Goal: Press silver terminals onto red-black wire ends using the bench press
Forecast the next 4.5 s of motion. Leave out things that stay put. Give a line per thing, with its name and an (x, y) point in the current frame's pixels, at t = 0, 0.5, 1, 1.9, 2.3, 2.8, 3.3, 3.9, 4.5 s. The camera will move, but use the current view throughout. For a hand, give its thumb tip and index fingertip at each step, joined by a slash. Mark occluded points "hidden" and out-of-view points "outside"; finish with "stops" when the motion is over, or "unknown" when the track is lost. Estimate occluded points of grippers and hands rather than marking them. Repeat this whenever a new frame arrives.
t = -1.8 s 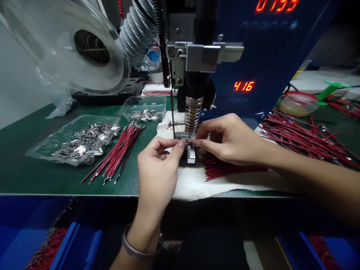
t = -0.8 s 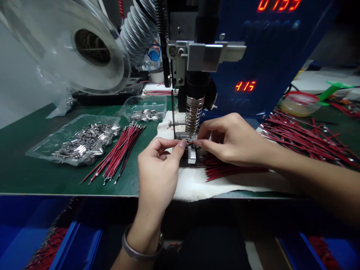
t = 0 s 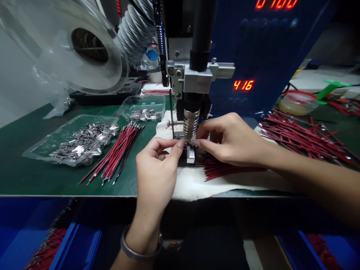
red-black wire: (201, 145) (200, 145) (200, 145) (202, 146) (213, 149) (308, 130) hidden hidden hidden
silver terminal: (186, 143) (186, 143) (186, 143) (185, 144) (178, 139) (144, 96) (144, 104) hidden hidden
left hand: (185, 141)/(179, 146) (185, 141)/(179, 145) (184, 141)/(180, 145) (183, 142)/(178, 146) (182, 142)/(177, 137) (142, 93)/(141, 97) (146, 102)/(143, 105) (146, 122)/(142, 125) (159, 169)/(155, 170)
right hand: (198, 142)/(198, 146) (198, 142)/(200, 147) (198, 143)/(199, 147) (200, 146)/(198, 147) (205, 154)/(205, 156) (299, 127)/(284, 125) (296, 120)/(283, 119) (243, 156)/(235, 154) (211, 163)/(210, 161)

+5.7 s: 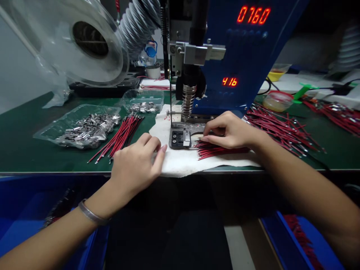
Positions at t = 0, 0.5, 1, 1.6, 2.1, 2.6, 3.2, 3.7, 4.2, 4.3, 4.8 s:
red-black wire: hidden hidden hidden hidden hidden hidden (217, 139) (210, 132) (208, 129) stops
silver terminal: hidden hidden hidden hidden hidden hidden hidden hidden (118, 111) (141, 112) (180, 125)
left hand: (163, 148)/(156, 150) (164, 146)/(157, 149) (164, 147)/(157, 149) (163, 146)/(157, 149) (164, 146)/(157, 149) (163, 147)/(157, 151) (95, 118)/(90, 116) (113, 123)/(105, 126) (119, 112)/(115, 111) (142, 116)/(139, 108) (180, 123)/(177, 125)
right hand: (205, 141)/(207, 141) (205, 138)/(209, 139) (206, 134)/(210, 137) (206, 134)/(210, 137) (203, 144)/(200, 145) (196, 150)/(195, 151) (205, 141)/(206, 143) (197, 129)/(197, 130) (194, 130)/(193, 130) stops

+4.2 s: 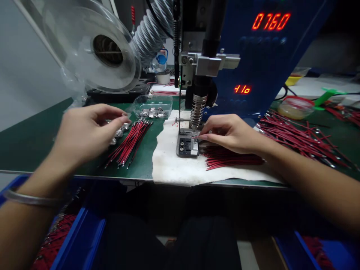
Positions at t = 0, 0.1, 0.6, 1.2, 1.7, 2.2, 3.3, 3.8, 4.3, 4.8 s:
silver terminal: (129, 118) (151, 120) (188, 134) (189, 135) stops
left hand: (129, 119)/(126, 118) (152, 124)/(148, 115) (189, 131)/(185, 133) (190, 134)/(186, 135) (189, 134)/(187, 134) (191, 134)/(189, 135) (191, 133)/(186, 138) stops

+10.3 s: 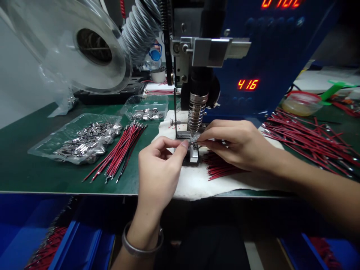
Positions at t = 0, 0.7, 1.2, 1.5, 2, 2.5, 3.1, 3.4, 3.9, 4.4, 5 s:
left hand: (189, 143)/(184, 149) (189, 142)/(184, 150) (181, 136)/(182, 151) (178, 134)/(183, 148) (180, 135)/(183, 149) (177, 135)/(183, 144) (177, 135)/(184, 145) (177, 134)/(183, 143) (175, 134)/(181, 142) (174, 135)/(180, 141) (176, 132)/(182, 141)

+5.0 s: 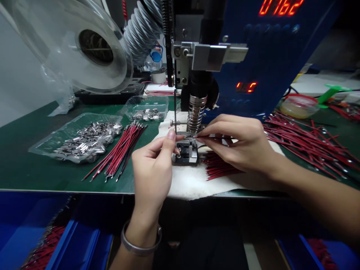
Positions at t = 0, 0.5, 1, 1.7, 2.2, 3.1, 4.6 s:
red-black wire: (216, 140) (216, 139) (217, 143) (225, 151) (219, 143) (218, 142) (238, 158)
silver terminal: (188, 137) (188, 138) (186, 141) (190, 149) (190, 141) (189, 141) (197, 156)
left hand: (176, 133)/(182, 141) (176, 133)/(181, 138) (169, 132)/(177, 141) (168, 133)/(173, 149) (171, 132)/(176, 150) (171, 133)/(175, 151) (166, 132)/(171, 153)
right hand: (204, 140)/(200, 140) (205, 139)/(199, 141) (203, 143)/(199, 146) (208, 150)/(201, 150) (208, 141)/(203, 144) (208, 142)/(200, 145) (232, 163)/(218, 163)

